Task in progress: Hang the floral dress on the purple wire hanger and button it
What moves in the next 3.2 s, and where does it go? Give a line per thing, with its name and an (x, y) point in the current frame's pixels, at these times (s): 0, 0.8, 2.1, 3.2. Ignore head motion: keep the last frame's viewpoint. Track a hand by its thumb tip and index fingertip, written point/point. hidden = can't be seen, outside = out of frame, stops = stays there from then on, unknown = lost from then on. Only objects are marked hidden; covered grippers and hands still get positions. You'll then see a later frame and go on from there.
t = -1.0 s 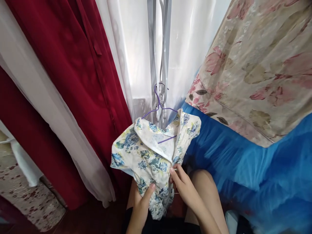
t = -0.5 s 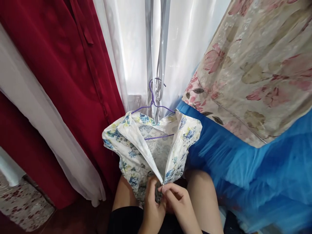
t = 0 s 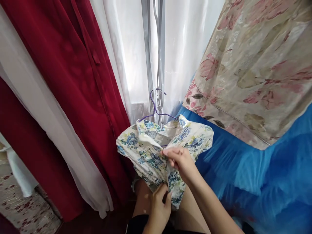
white and blue floral dress: (163, 156) (164, 157) (170, 161) (201, 212)
left hand: (170, 193)/(173, 196) (156, 139)/(158, 131) (129, 164)/(129, 162) (172, 225)/(166, 221)
right hand: (163, 152)/(165, 162) (167, 136)/(164, 141) (186, 166)/(181, 170) (214, 191)/(211, 189)

